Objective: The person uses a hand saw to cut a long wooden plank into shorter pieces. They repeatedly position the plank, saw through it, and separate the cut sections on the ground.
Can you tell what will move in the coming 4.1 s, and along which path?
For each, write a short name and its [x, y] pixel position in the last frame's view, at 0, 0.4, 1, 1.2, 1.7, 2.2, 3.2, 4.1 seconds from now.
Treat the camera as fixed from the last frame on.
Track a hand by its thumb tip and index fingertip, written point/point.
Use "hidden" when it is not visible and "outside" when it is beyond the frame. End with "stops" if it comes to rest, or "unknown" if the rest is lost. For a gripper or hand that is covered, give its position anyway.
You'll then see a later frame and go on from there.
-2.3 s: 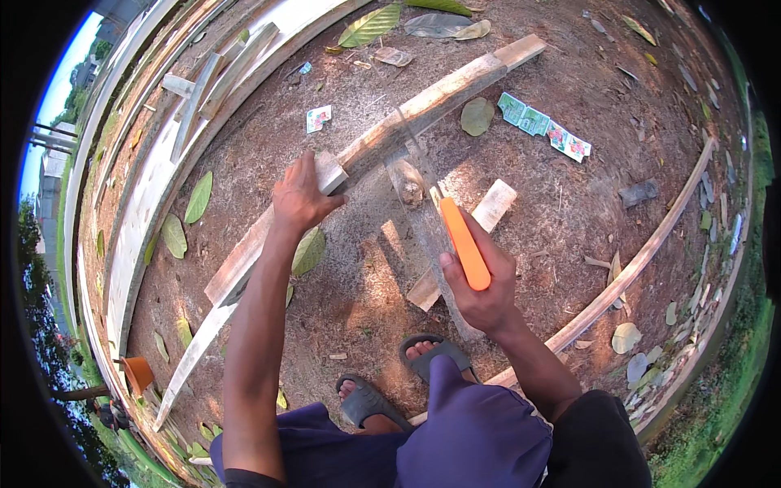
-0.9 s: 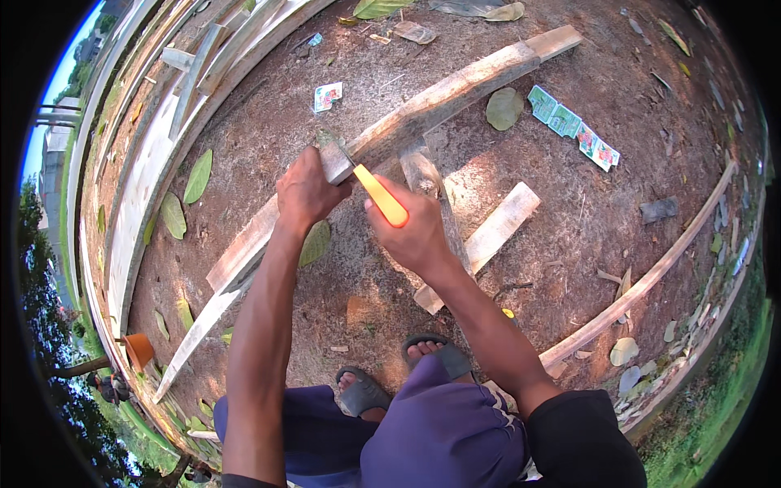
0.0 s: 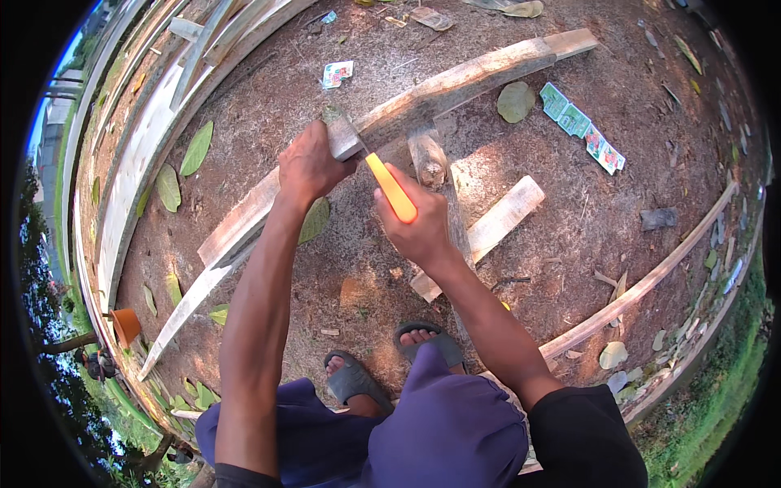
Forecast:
hand saw with orange handle: [369, 156] [507, 208] [536, 246] stops
short squared wooden block: [264, 203] [252, 215] [405, 241] [428, 240] [494, 130] [492, 107] [469, 112] [477, 106]
left hand: [357, 164]/[322, 144] [334, 182]/[294, 122] [394, 267]/[392, 222] [444, 263]/[449, 211] [383, 222]/[355, 202] [407, 200]/[381, 174] [390, 165]/[379, 166] [400, 171]/[388, 157]
right hand: [384, 199]/[391, 170] [489, 279]/[517, 249] [454, 270]/[455, 247] [491, 226]/[481, 217] [546, 87]/[533, 90] [542, 72]/[531, 77] [540, 69]/[548, 77] [558, 41]/[556, 48]

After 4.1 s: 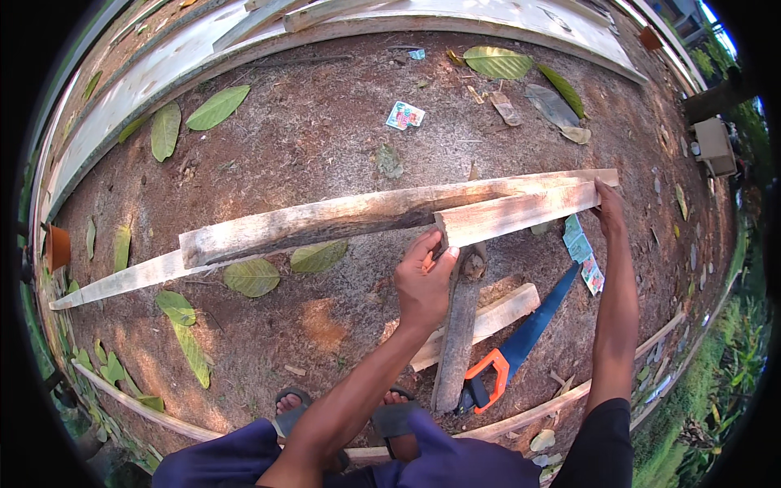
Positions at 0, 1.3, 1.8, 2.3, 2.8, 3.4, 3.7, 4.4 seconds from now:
short squared wooden block: [520, 211] [520, 193] stops
left hand: [453, 250]/[440, 230] [450, 222]/[440, 212] [449, 225]/[442, 214] [449, 225]/[440, 215] [445, 225]/[436, 215] [437, 224]/[425, 212] [437, 223]/[426, 214] [429, 221]/[423, 212]

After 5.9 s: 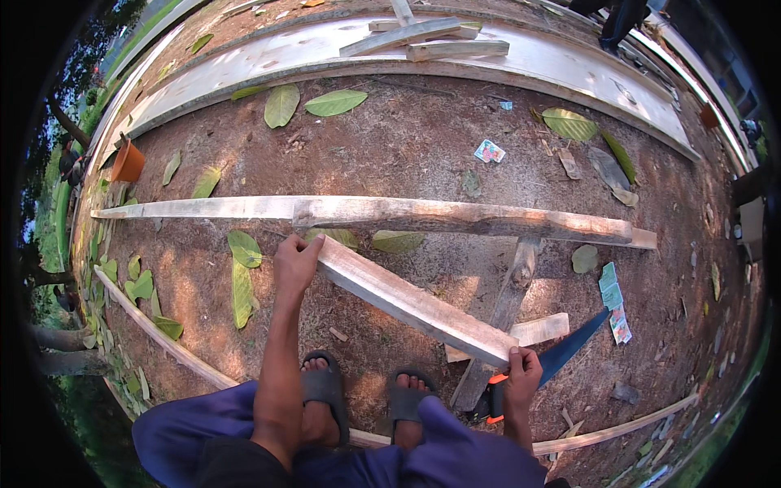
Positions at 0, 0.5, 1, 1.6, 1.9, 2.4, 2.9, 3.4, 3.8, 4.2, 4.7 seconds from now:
hand saw with orange handle: [552, 360] [552, 360] [552, 360] [550, 369] [580, 383] [513, 290] [515, 291] [513, 285] [510, 286] [512, 292] [513, 296]
short squared wooden block: [415, 307] [352, 253] stops
long rough wooden beam with bark: [461, 217] [461, 217] [461, 217] [508, 226] [508, 224] [536, 226] [529, 225] [527, 220] [527, 218] [531, 226] [515, 215]
left hand: [322, 236]/[310, 254] [276, 222]/[259, 221] [458, 235]/[457, 187] [465, 236]/[452, 198] [479, 215]/[456, 199] [492, 204]/[477, 205] [470, 235]/[470, 194] [467, 237]/[468, 197] [487, 224]/[461, 204] [466, 236]/[462, 199] [466, 234]/[464, 192]
right hand: [516, 348]/[511, 352] [442, 330]/[449, 311] [502, 398]/[514, 387] [497, 399]/[523, 380] [560, 405]/[570, 399] [499, 336]/[517, 315] [496, 335]/[514, 310] [493, 331]/[511, 307] [491, 331]/[508, 308] [486, 333]/[507, 309] [493, 347]/[512, 322]

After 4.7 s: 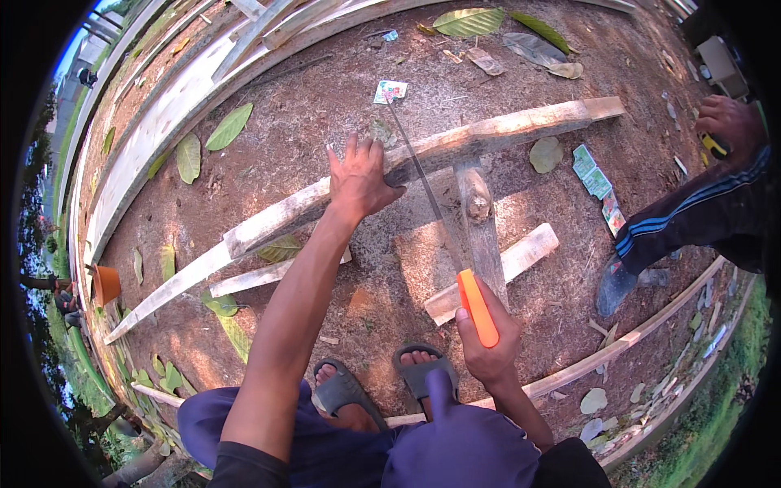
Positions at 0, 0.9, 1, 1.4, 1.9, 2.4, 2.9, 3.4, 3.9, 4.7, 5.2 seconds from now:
hand saw with orange handle: [454, 250] [424, 162] [459, 262] [421, 143] [420, 140] [419, 132] [415, 113] [419, 120] [422, 141] [465, 272] [453, 256]
long rough wooden beam with bark: [403, 162] [410, 157] [405, 158] [413, 153] [427, 148] [437, 141] [446, 134] [439, 135] [433, 140] [419, 149] [414, 148]
left hand: [400, 189]/[377, 148] [398, 184]/[373, 160] [394, 185]/[368, 165] [401, 189]/[376, 164] [401, 183]/[374, 158] [402, 180]/[374, 159] [403, 181]/[375, 157] [403, 181]/[374, 159] [403, 178]/[373, 157] [395, 187]/[365, 167] [394, 181]/[363, 160]
right hand: [462, 309]/[473, 272] [431, 205]/[434, 185] [472, 323]/[479, 291] [429, 188]/[436, 169] [424, 189]/[433, 166] [424, 174]/[432, 151] [417, 160]/[424, 145] [430, 183]/[434, 163] [426, 187]/[433, 169] [466, 322]/[475, 291] [459, 298]/[467, 269]

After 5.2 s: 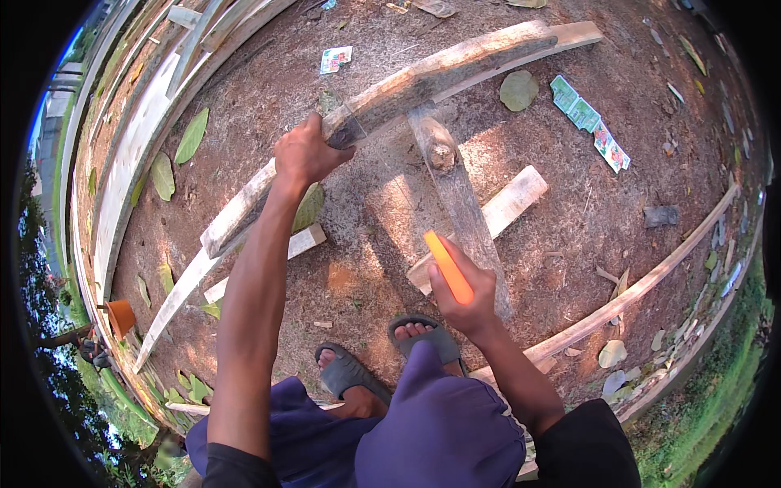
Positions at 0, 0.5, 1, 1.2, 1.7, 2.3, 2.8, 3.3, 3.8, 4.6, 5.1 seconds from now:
hand saw with orange handle: [420, 220] [405, 190] [378, 151] [433, 252] [437, 249] [415, 217] [420, 226] [431, 251] [430, 253] [359, 121] [354, 91]
long rough wooden beam with bark: [366, 110] [361, 113] [365, 110] [359, 120] [364, 119] [364, 117] [363, 117] [360, 119] [363, 117] [379, 107] [384, 93]
right hand: [433, 265]/[437, 231] [422, 238]/[425, 202] [395, 190]/[399, 156] [447, 294]/[453, 257] [452, 302]/[456, 266] [421, 251]/[426, 214] [434, 276]/[437, 242] [451, 307]/[454, 273] [449, 313]/[454, 279] [367, 149]/[372, 126] [368, 139]/[378, 119]

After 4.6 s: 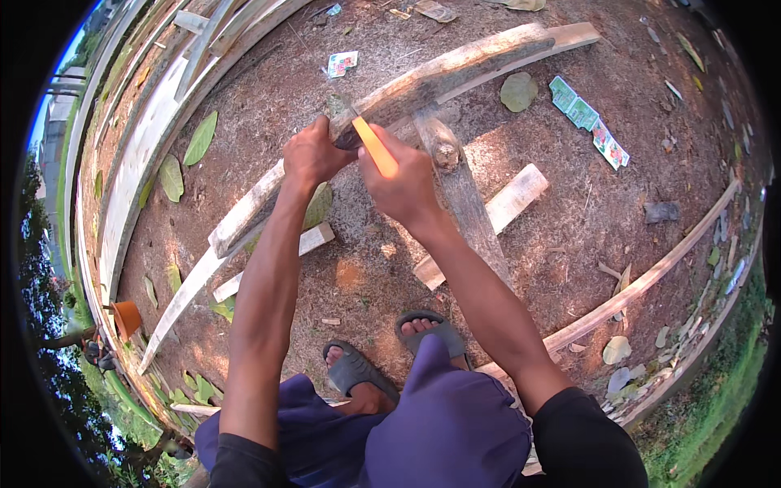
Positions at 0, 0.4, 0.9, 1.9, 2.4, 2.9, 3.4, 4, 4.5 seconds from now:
hand saw with orange handle: [358, 121] [352, 93] [355, 92] [389, 147] [397, 169] [403, 189] [412, 219] [372, 128] [390, 164]
long rough wooden beam with bark: [376, 107] [380, 94] [380, 96] [374, 113] [367, 116] [365, 117] [362, 118] [369, 112] [375, 114]
right hand: [366, 147]/[370, 125] [367, 138]/[375, 119] [374, 140]/[378, 120] [399, 191]/[403, 162] [407, 209]/[410, 180] [411, 228]/[414, 197] [422, 257]/[427, 224] [384, 177]/[391, 149] [394, 204]/[401, 173]

